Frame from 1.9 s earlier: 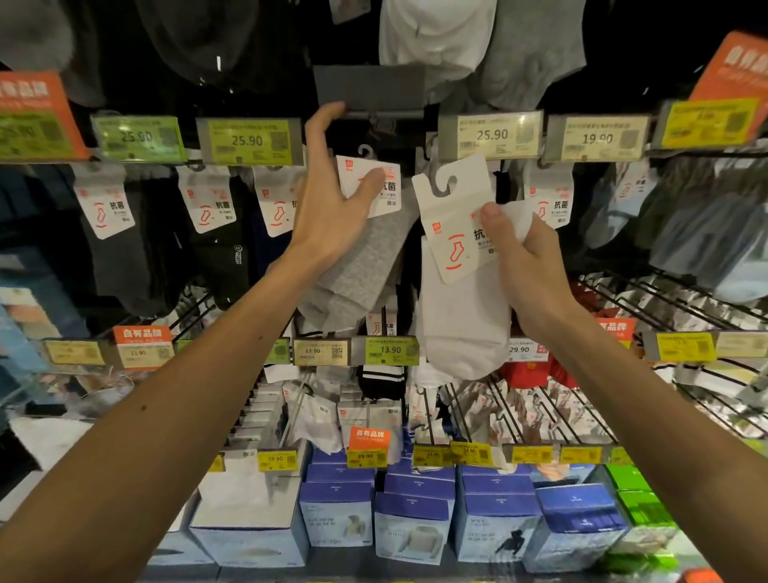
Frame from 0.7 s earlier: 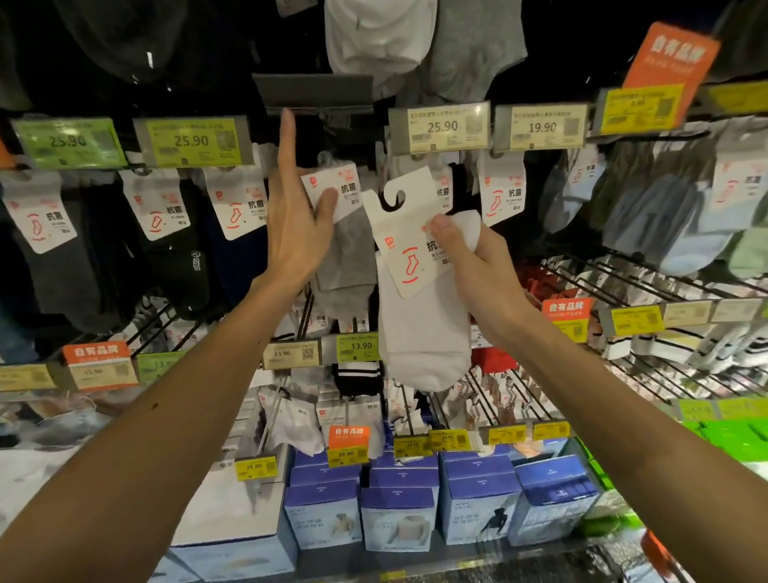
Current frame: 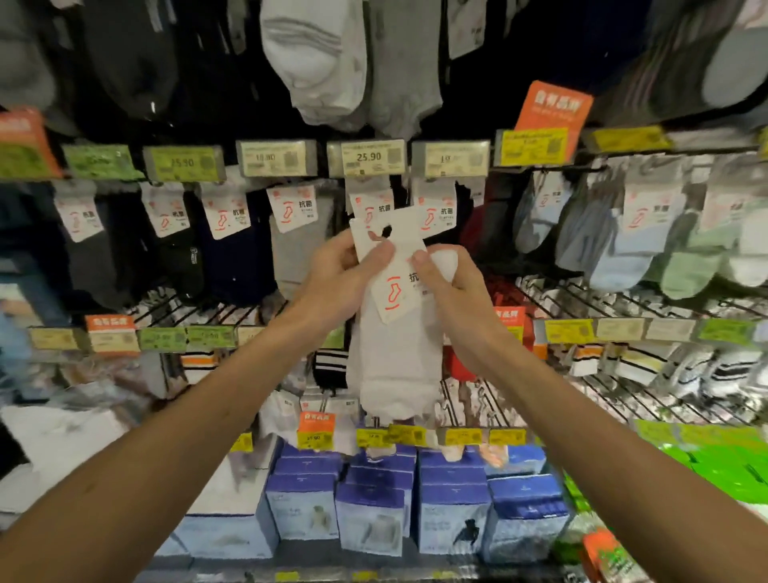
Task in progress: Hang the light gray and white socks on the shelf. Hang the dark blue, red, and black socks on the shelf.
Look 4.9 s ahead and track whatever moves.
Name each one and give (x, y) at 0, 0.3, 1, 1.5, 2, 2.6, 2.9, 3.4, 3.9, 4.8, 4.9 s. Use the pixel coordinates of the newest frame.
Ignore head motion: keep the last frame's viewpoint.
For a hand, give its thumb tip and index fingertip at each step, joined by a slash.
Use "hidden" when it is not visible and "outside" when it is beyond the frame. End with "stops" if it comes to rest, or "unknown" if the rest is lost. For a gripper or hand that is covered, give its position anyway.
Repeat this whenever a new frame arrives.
white socks: (400, 322) (469, 277) (473, 143) (303, 71) outside outside outside outside outside outside outside
left hand: (385, 244)/(391, 246) (446, 176)/(449, 181) outside outside outside outside outside outside outside outside (426, 34)/(400, 66)
right hand: (415, 255)/(418, 259) (483, 212)/(482, 206) (472, 1)/(482, 6) outside outside outside outside outside outside (393, 33)/(402, 19) (464, 116)/(471, 126)

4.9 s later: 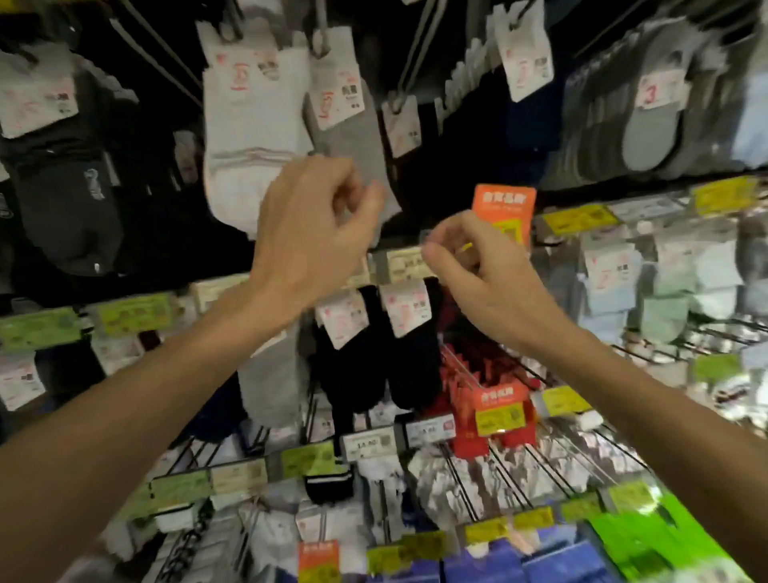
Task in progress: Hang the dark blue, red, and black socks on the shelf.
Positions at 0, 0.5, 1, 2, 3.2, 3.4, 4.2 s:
left hand: (372, 182)/(352, 213) outside outside outside outside outside outside
right hand: (424, 244)/(432, 249) outside outside outside outside outside outside

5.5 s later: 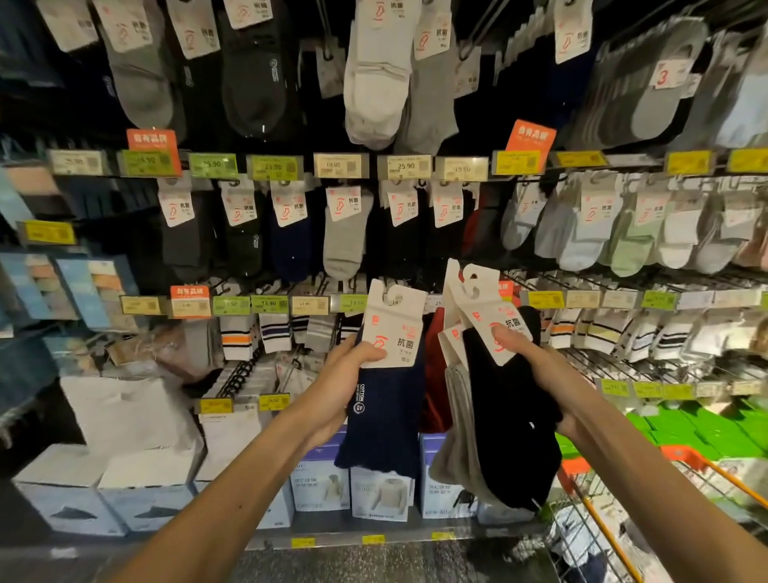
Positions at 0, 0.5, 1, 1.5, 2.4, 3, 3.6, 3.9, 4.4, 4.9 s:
dark blue socks: (386, 391) (403, 382) (432, 324) (399, 304) (286, 257) (280, 250) (284, 246) stops
red socks: (434, 379) hidden hidden hidden (326, 264) (321, 262) (324, 267) (328, 278) hidden hidden
black socks: (510, 403) (486, 362) (502, 300) (463, 267) (370, 263) (364, 264) (363, 273) (367, 284) (380, 272) (474, 282)
gray socks: (458, 427) (446, 378) (470, 309) (434, 276) (338, 272) (333, 273) (334, 277) (337, 278) (416, 290) (517, 306)
green 25.90 price tag holder: (275, 167) (275, 167) (275, 167) (275, 167) (275, 167) (274, 147) (272, 148) (276, 168) stops
left hand: (384, 353)/(392, 340) (407, 307)/(413, 305) (437, 259)/(442, 262) (400, 264)/(398, 255) (278, 193)/(266, 170) (272, 183)/(249, 145) (284, 196)/(249, 148) (294, 239)/(293, 233) (380, 210)/(365, 213) (483, 228)/(459, 213)
right hand: (489, 339)/(470, 345) (467, 301)/(449, 322) (499, 246)/(476, 272) (451, 233)/(443, 243) (353, 225)/(361, 232) (349, 225)/(358, 230) (352, 230)/(361, 232) (352, 241)/(366, 243) (371, 227)/(385, 228) (521, 194)/(484, 210)

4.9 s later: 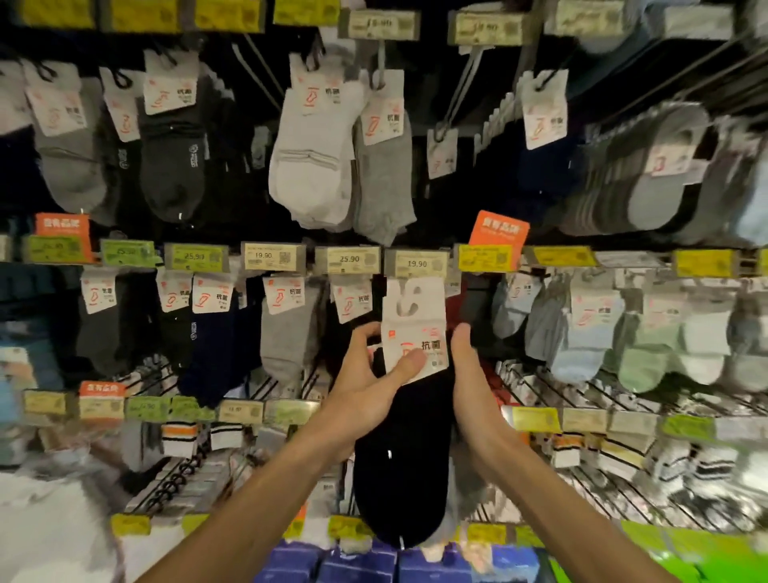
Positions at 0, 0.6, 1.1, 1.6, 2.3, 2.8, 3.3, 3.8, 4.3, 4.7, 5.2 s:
red socks: hidden (617, 402) (627, 333) (614, 149) (631, 95) (622, 105) (614, 103) (614, 107) (613, 111) (616, 114) (612, 127)
black socks: (406, 433) (483, 477) (465, 414) (475, 259) (443, 180) (450, 166) (446, 166) (429, 165) (435, 172) (454, 171) (459, 176)
gray socks: (462, 481) outside (572, 458) (556, 268) (557, 211) (556, 212) (553, 208) (558, 211) (556, 214) (557, 218) (547, 229)
gray socks: hidden hidden hidden hidden (609, 225) (605, 229) (602, 224) (607, 223) (606, 229) (606, 231) (602, 246)
cream 19.90 price tag holder: (488, 29) (488, 29) (488, 29) (488, 29) (499, 3) outside outside outside outside stops
left hand: (421, 355)/(395, 328) (512, 385)/(478, 365) (475, 328)/(488, 334) (487, 156)/(477, 164) (485, 63)/(465, 5) (478, 57)/outside (472, 39)/(475, 1) (485, 29)/outside (474, 38)/outside (485, 87)/outside (478, 120)/(462, 7)
right hand: (460, 322)/(434, 322) (567, 424)/(564, 380) (565, 347)/(568, 337) (551, 165)/(561, 159) (572, 114)/(585, 109) (568, 121)/(577, 118) (563, 122)/(573, 116) (565, 127)/(574, 119) (563, 132)/(572, 123) (566, 133)/(573, 124) (561, 144)/(570, 136)

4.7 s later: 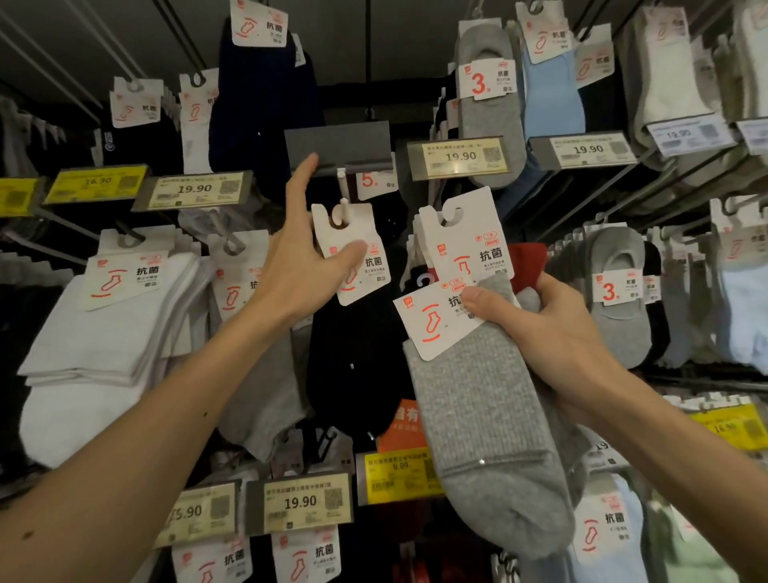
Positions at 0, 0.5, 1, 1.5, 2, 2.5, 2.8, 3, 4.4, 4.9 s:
red socks: (524, 264) (524, 284) (536, 377) (533, 518) outside outside outside outside outside outside
gray socks: (486, 421) (467, 466) outside hidden hidden hidden hidden hidden outside outside
gray socks: (569, 445) (570, 480) outside outside outside hidden outside outside outside outside
cream 19.90 price tag holder: (338, 147) (333, 147) (323, 185) (323, 185) hidden hidden hidden hidden hidden hidden
left hand: (356, 242)/(315, 152) (361, 276)/(303, 161) (401, 411)/(392, 436) outside/(400, 556) outside outside unknown
right hand: (464, 294)/(472, 279) (458, 313)/(471, 298) (460, 411)/(475, 388) (439, 568)/(456, 508) outside outside outside outside outside outside

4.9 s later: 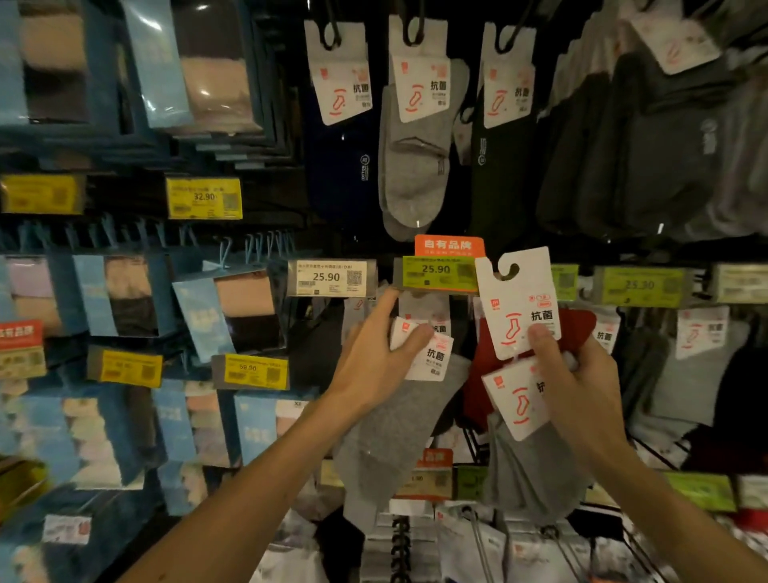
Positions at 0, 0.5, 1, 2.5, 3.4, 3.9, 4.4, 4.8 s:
red socks: (510, 363) (526, 351) (534, 358) (473, 412) (413, 422) (333, 446) (309, 382) (284, 349)
gray socks: (396, 427) (420, 372) (436, 379) (423, 384) stops
gray socks: (534, 454) (547, 446) (557, 452) (492, 535) (463, 527) (496, 469) (488, 425) (451, 384)
25.90 price tag holder with orange sign: (442, 269) (443, 250) (440, 251) (443, 272) (443, 272) (443, 272) (442, 263) (444, 250)
left hand: (429, 322)/(421, 288) (431, 291)/(422, 254) (433, 294)/(418, 255) (466, 400)/(456, 385) (387, 374)/(385, 372) (356, 330)/(362, 374) (400, 313)/(408, 262) (401, 296)/(426, 226)
right hand: (538, 331)/(530, 340) (557, 327)/(550, 327) (564, 331)/(555, 336) (480, 407)/(463, 415) (449, 447)/(446, 430) (482, 398)/(477, 389) (475, 348)/(474, 339) (443, 304)/(447, 291)

